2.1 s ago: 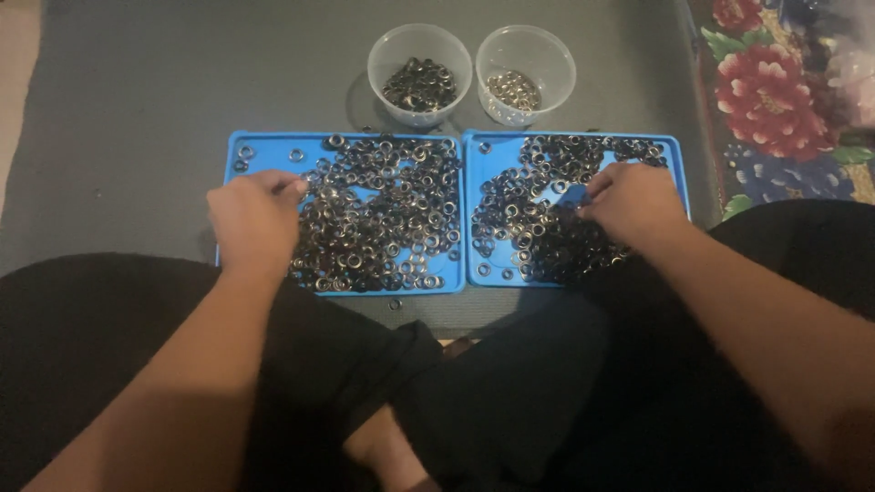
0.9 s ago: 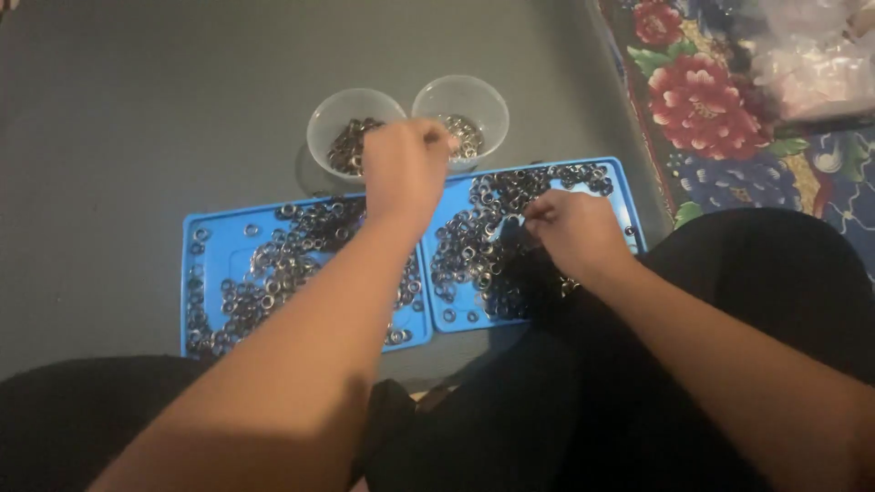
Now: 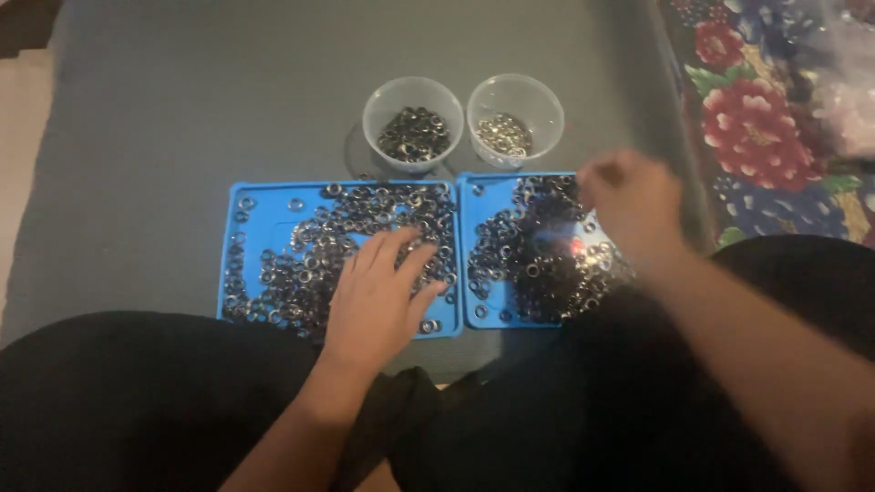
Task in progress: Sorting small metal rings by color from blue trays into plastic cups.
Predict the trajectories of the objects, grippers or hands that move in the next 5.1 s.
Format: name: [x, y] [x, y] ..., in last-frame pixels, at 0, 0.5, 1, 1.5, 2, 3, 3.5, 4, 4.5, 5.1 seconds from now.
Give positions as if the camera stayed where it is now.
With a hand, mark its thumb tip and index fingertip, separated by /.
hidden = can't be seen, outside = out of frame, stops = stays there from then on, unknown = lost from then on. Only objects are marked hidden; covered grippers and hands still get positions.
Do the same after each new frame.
left hand: [441, 285]/[432, 248] [426, 272]/[396, 224] [467, 268]/[454, 213] [423, 246]/[421, 205] [391, 252]/[384, 212] [374, 248]/[370, 244] [371, 264]/[365, 261] [380, 315]/[380, 295] [376, 263]/[374, 261] [377, 255]/[377, 256]
right hand: [587, 181]/[591, 175] [533, 269]/[536, 226] [542, 241]/[547, 184] [558, 246]/[558, 217] [552, 241]/[554, 218] [553, 245]/[550, 221] [552, 245]/[549, 226] [555, 244]/[551, 229] stops

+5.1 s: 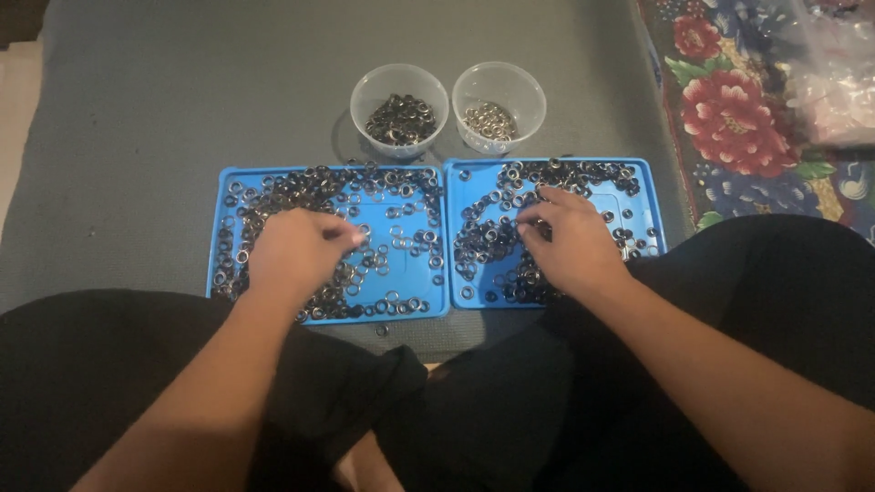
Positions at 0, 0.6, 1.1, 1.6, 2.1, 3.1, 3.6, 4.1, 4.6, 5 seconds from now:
left hand: [352, 241]/[352, 242] [330, 211]/[314, 200] [359, 268]/[353, 261] [392, 263]/[361, 221] [396, 273]/[358, 233] [344, 229]/[315, 203] [378, 277]/[371, 258] [379, 257]/[377, 251] [377, 259]/[377, 251] [373, 265]/[373, 256]
right hand: [527, 228]/[522, 218] [526, 227]/[521, 218] [524, 227]/[520, 216] [523, 228]/[520, 217] [523, 226]/[519, 217] [524, 226]/[520, 217] [529, 233]/[523, 218] [564, 225]/[558, 210] [520, 228]/[525, 199] [549, 215]/[542, 201]

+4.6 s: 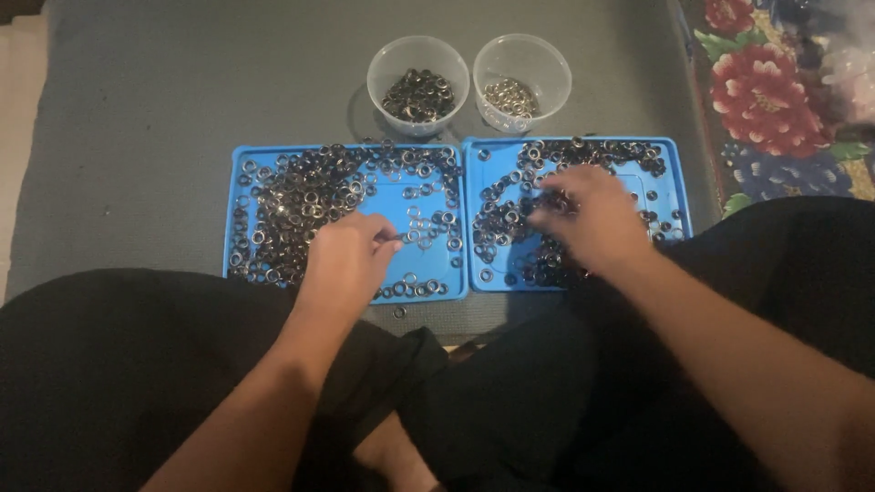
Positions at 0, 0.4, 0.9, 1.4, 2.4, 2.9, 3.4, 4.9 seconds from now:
dark metal ring: hidden hidden hidden [546, 121] [546, 121] [546, 121] [507, 115] hidden
left hand: [391, 247]/[390, 239] [386, 253]/[386, 244] [386, 244]/[386, 237] [385, 244]/[382, 236] [388, 243]/[383, 237] [385, 236]/[380, 232] [382, 232]/[377, 230] [458, 140]/[444, 132]
right hand: [537, 217]/[542, 187] [566, 203]/[560, 189] [573, 206]/[573, 189] [544, 207]/[538, 164] [554, 158]/[565, 177] [582, 139]/[584, 132] [545, 130]/[565, 111] [572, 211]/[568, 200]

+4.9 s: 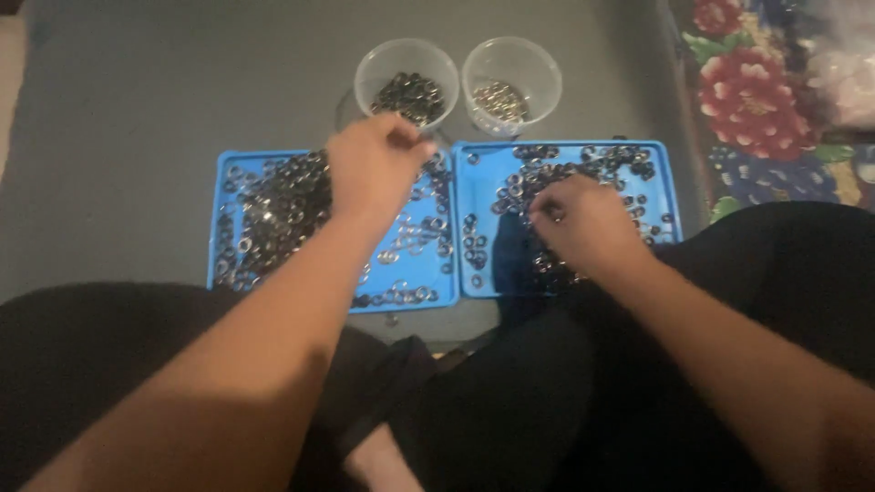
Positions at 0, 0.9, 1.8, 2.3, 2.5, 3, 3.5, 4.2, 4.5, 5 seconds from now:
left hand: [428, 149]/[414, 142] [465, 145]/[452, 152] [364, 239]/[362, 234] [354, 227]/[356, 218] [361, 234]/[365, 228] [365, 249]/[364, 230] [358, 248]/[362, 241] [370, 256]/[367, 247] [387, 246]/[383, 239] [394, 246]/[398, 202]
right hand: [539, 218]/[536, 207] [527, 254]/[519, 228] [562, 208]/[563, 204] [578, 215]/[572, 216] [567, 218]/[559, 217] [566, 221]/[557, 218] stops

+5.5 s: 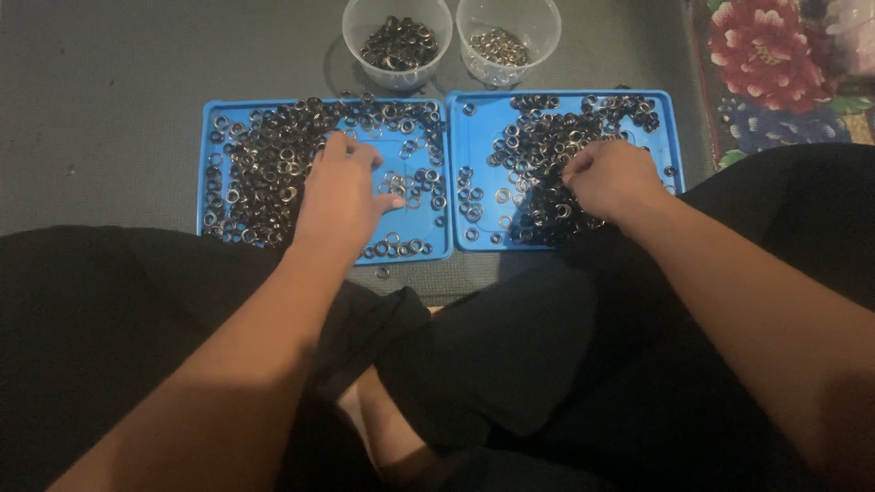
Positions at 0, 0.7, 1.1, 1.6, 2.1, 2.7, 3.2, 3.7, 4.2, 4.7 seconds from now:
bunch of silver rings: [396, 187] [395, 191] [385, 196] [391, 199] [394, 197] [403, 199] [402, 200] [404, 202] [501, 44] hidden
left hand: [397, 202]/[373, 167] [393, 198]/[382, 194] [379, 195]/[367, 185] [382, 210]/[385, 196] [382, 199]/[385, 201] [385, 184]/[387, 197] [377, 193]/[381, 201] [379, 186]/[378, 186] [499, 40]/[487, 44] [494, 23]/[495, 1]
right hand: [575, 178]/[572, 173] [575, 179]/[568, 175] [575, 180]/[568, 176] [574, 182]/[568, 176] [572, 181]/[566, 178] [572, 182]/[567, 176] [571, 183]/[565, 180] [572, 183]/[567, 179] [567, 194]/[559, 192] [592, 191]/[571, 190]

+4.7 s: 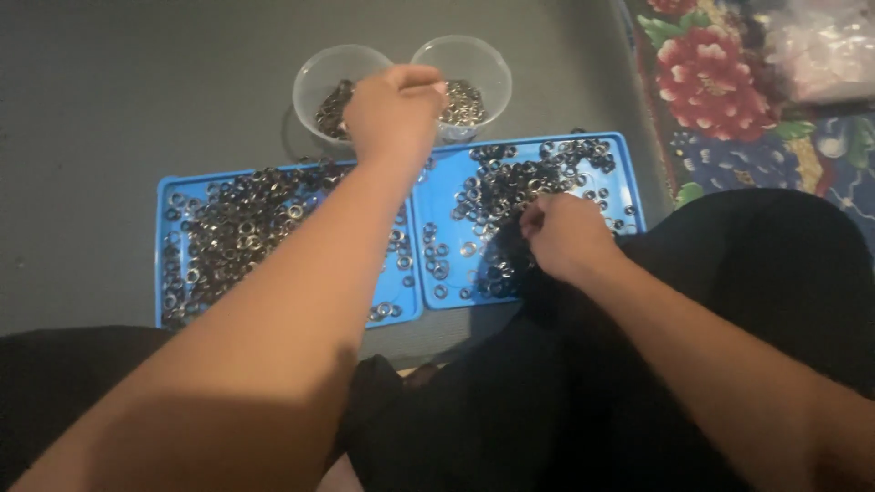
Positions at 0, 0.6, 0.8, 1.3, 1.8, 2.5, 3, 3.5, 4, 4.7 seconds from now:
left hand: [435, 97]/[435, 76] [428, 193]/[419, 178] [414, 195]/[405, 182] [454, 81]/[451, 81] [279, 233]/[278, 221] [352, 201]/[327, 177] [300, 161]/[271, 162] [289, 166]/[278, 169] [341, 216]/[309, 191] [298, 215]/[244, 208]
right hand: [545, 238]/[526, 236] [525, 222]/[525, 221] [526, 221]/[519, 216] [529, 227]/[526, 221] [524, 225]/[517, 217] [516, 218]/[513, 212] [512, 216]/[510, 212] [515, 214]/[513, 208] stops

